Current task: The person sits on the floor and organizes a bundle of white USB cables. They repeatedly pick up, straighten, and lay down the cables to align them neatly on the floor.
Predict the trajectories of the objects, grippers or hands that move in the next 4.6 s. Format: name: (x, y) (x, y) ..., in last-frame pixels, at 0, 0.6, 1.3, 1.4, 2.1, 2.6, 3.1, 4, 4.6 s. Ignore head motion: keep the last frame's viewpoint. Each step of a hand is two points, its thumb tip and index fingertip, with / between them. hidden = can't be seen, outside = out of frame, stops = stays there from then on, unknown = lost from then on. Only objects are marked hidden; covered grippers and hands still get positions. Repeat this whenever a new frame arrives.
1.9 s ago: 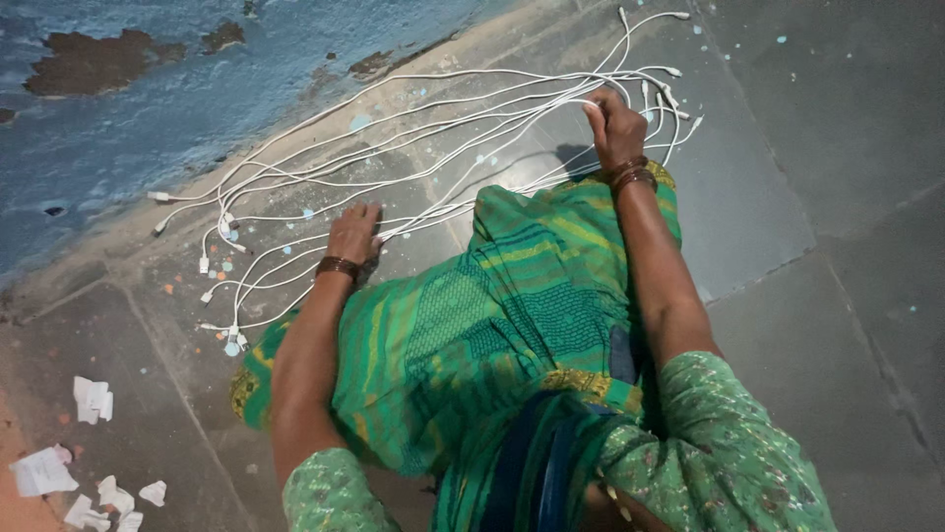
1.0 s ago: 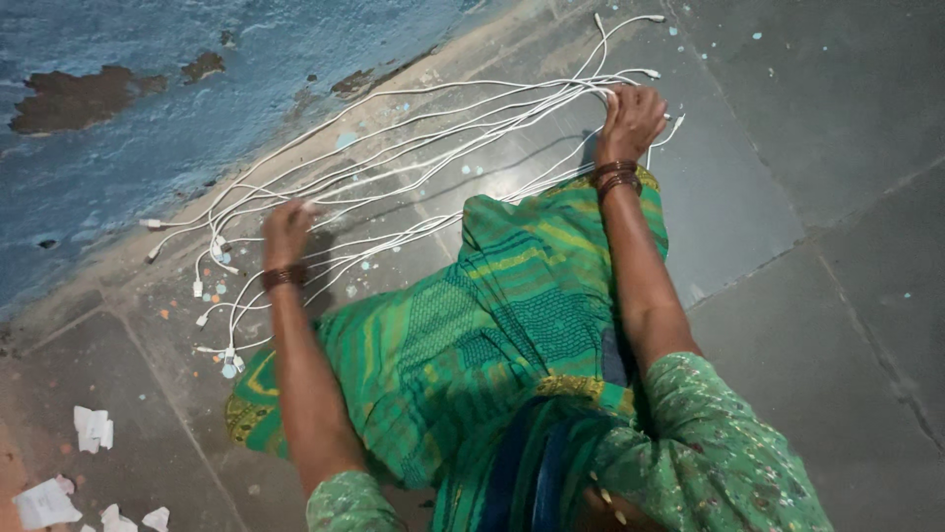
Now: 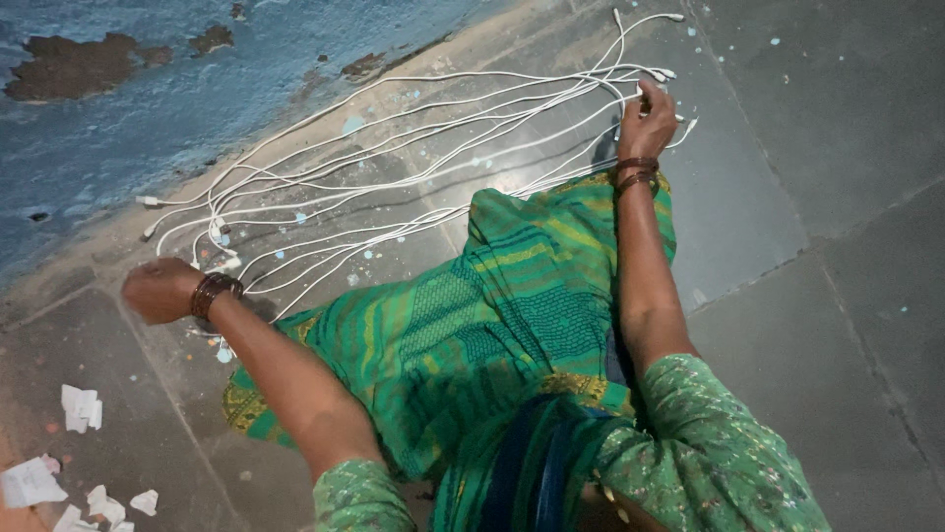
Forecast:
white USB cable: (406, 182) (409, 188) (419, 187) (415, 173) (419, 166) (419, 166) (419, 166) hidden hidden
white USB cable: hidden hidden hidden hidden (474, 199) (476, 182) (480, 183) (465, 150) (407, 164)
left hand: (142, 274)/(161, 272) (257, 231)/(191, 218) (362, 219)/(364, 207) (361, 218)/(358, 190) (399, 245)/(385, 231) (394, 241)/(383, 229) (404, 231)/(397, 218) (332, 220)/(310, 209) (205, 230)/(149, 221)
right hand: (636, 102)/(641, 83) (593, 122)/(614, 72) (581, 127)/(590, 118) (577, 134)/(593, 94) (583, 121)/(582, 120) (587, 108)/(593, 98) (590, 100)/(590, 88) (640, 89)/(677, 52) (632, 93)/(664, 50)

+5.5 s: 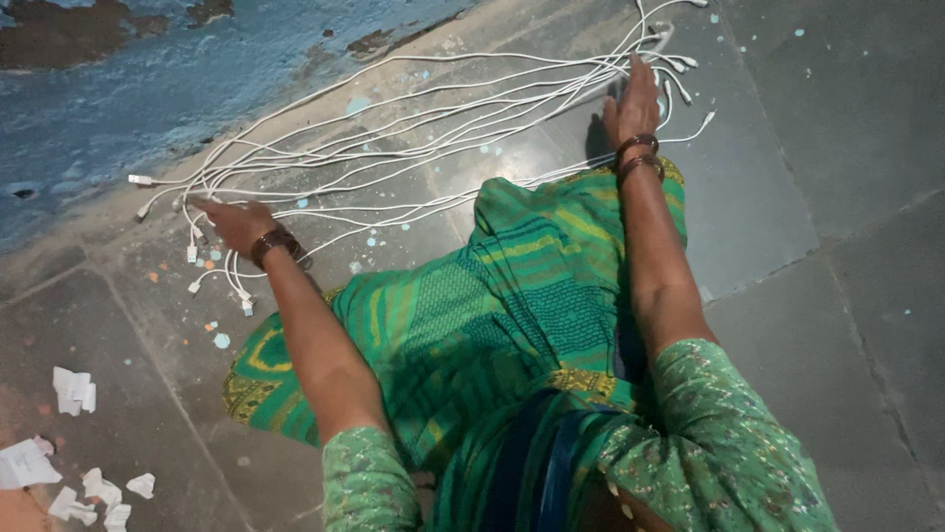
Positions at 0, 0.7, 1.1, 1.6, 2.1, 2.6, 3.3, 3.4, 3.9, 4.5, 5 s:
white USB cable: hidden (442, 201) (444, 184) (452, 144) (467, 135) (431, 124) (387, 102) (402, 102) hidden hidden hidden
left hand: (256, 206)/(199, 201) (359, 225)/(356, 216) (354, 191)/(350, 190) (345, 176)/(338, 151) (371, 197)/(370, 204) (229, 176)/(222, 165) (186, 185)/(160, 130) (204, 190)/(177, 125) (324, 190)/(317, 175) (375, 203)/(372, 167) (419, 204)/(425, 178)
right hand: (612, 102)/(636, 57) (583, 172)/(583, 166) (576, 160)/(579, 159) (569, 119)/(572, 115) (600, 88)/(605, 84) (634, 81)/(638, 70) (622, 88)/(648, 46) (620, 94)/(641, 51) (595, 129)/(601, 115) (552, 136)/(554, 139) (578, 140)/(574, 136)

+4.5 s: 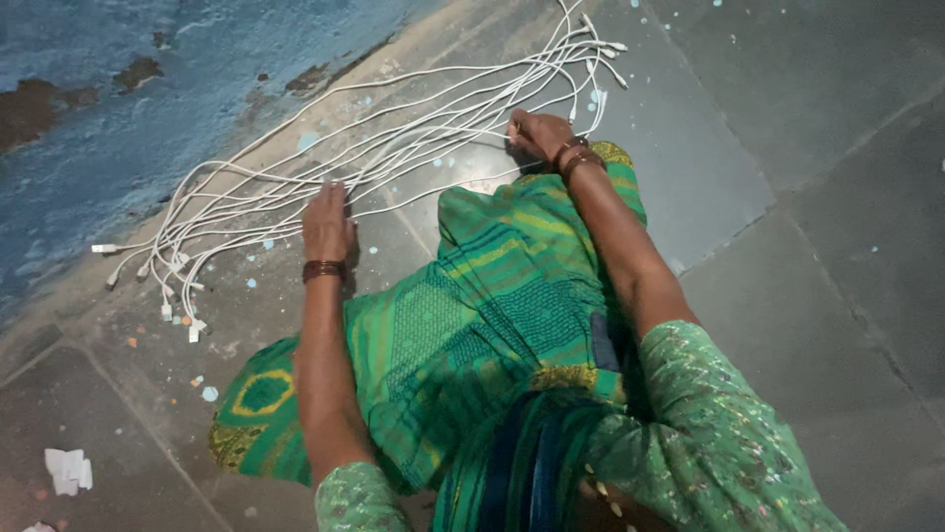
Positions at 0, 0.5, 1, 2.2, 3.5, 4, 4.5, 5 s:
white USB cable: (428, 149) (443, 151) (460, 183) (406, 171) hidden hidden hidden hidden
white USB cable: (416, 198) (416, 198) (416, 198) (416, 198) (416, 195) (409, 163) (413, 171) hidden
left hand: (350, 224)/(341, 189) (395, 218)/(396, 192) (429, 217)/(434, 197) (203, 249)/(173, 238) (336, 228)/(331, 222) (234, 225)/(230, 231) (313, 224)/(285, 200) (416, 244)/(402, 241)
right hand: (514, 131)/(517, 134) (537, 130)/(533, 128) (548, 134)/(543, 132) (631, 67)/(640, 32) (530, 143)/(536, 142) (559, 94)/(571, 92) (557, 116)/(564, 76) (549, 150)/(550, 138)

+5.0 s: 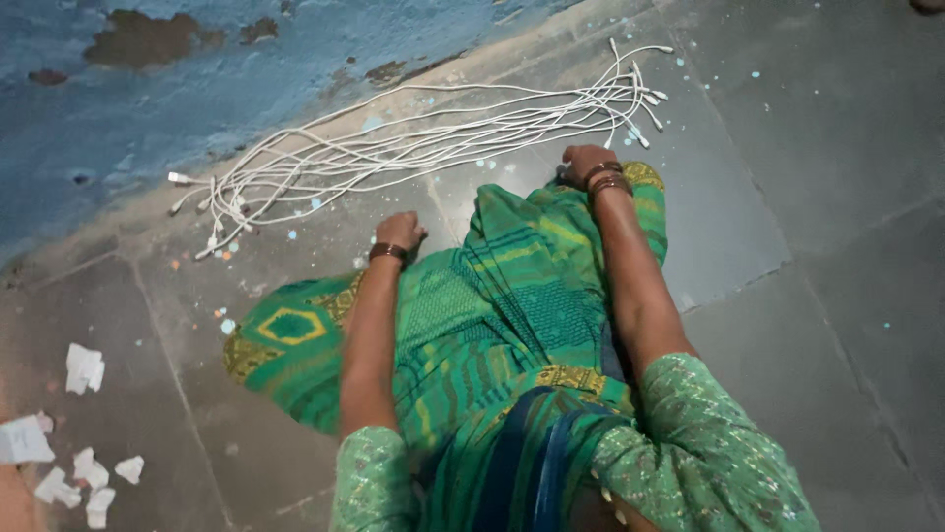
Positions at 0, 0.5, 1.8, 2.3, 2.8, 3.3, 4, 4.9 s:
bundle of white USB cables: (428, 143) (428, 143) (428, 143) (422, 139) (443, 141) (449, 170) (442, 180) (439, 181)
left hand: (426, 233)/(414, 228) (452, 254)/(447, 249) (445, 220)/(433, 203) (452, 228)/(444, 195) (462, 236)/(456, 205) (484, 234)/(455, 210) (464, 231)/(455, 201) (335, 193)/(332, 179)
right hand: (564, 170)/(567, 162) (570, 182)/(569, 160) (502, 188)/(491, 170) (430, 136)/(427, 98) (404, 135)/(404, 101) (362, 184)/(356, 150) (468, 144)/(466, 124) (588, 150)/(596, 142)

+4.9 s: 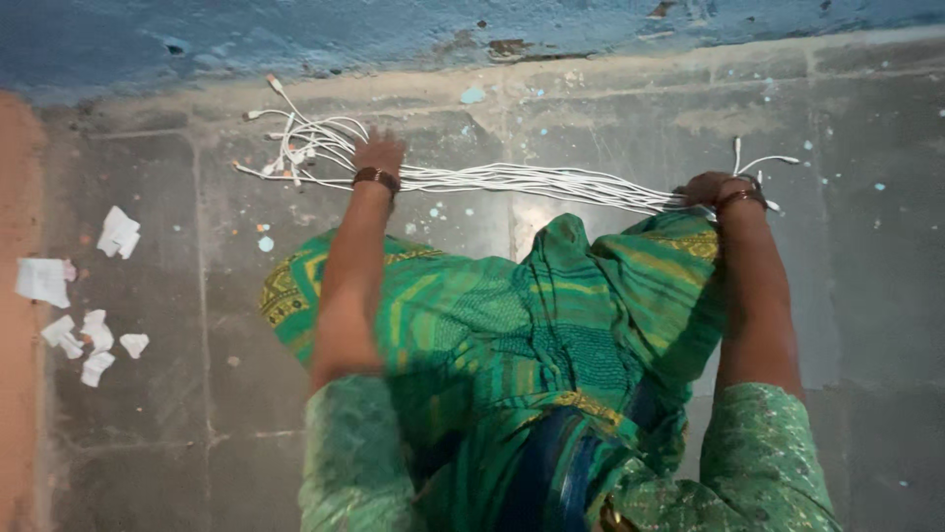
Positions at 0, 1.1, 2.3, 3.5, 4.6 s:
bundle of white USB cables: (509, 177) (509, 205) (540, 201) (551, 232) (551, 232)
white USB cable: hidden hidden hidden (524, 162) (511, 129)
left hand: (401, 153)/(402, 137) (374, 186)/(362, 179) (480, 196)/(491, 184) (476, 160)/(473, 156) (296, 117)/(289, 113)
right hand: (679, 202)/(688, 197) (682, 209)/(692, 194) (679, 202)/(686, 199) (680, 185)/(686, 182) (722, 173)/(724, 170)

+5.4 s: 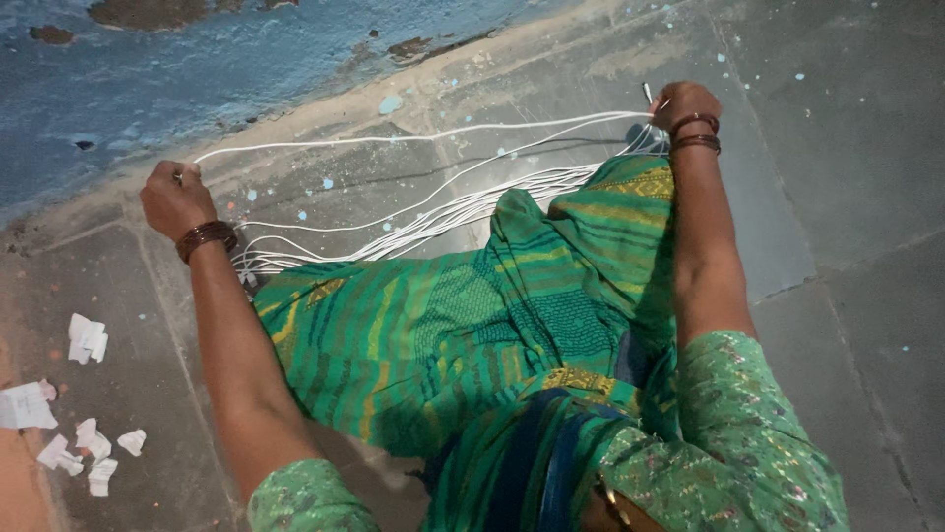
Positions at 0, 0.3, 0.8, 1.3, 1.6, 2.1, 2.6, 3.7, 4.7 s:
white USB cable: (421, 137) (425, 148) (425, 132) (423, 138) (421, 112) (432, 130) (427, 108) stops
white USB cable: (443, 185) (443, 185) (443, 185) (443, 185) (443, 185) (443, 185) (451, 191) (470, 137) (422, 129)
left hand: (191, 169)/(183, 173) (191, 170)/(185, 175) (185, 168)/(179, 173) (172, 187)/(168, 187) (189, 177)/(189, 176) (231, 187)/(171, 147) (329, 235)/(323, 227) (309, 192)/(303, 186) (177, 196)/(166, 203)
right hand: (654, 116)/(660, 109) (652, 121)/(656, 118) (666, 88)/(675, 80) (679, 80)/(682, 76) (644, 87)/(656, 82) (660, 66)/(676, 19) (612, 130)/(616, 125) (665, 61)/(666, 68) (655, 65)/(666, 32)

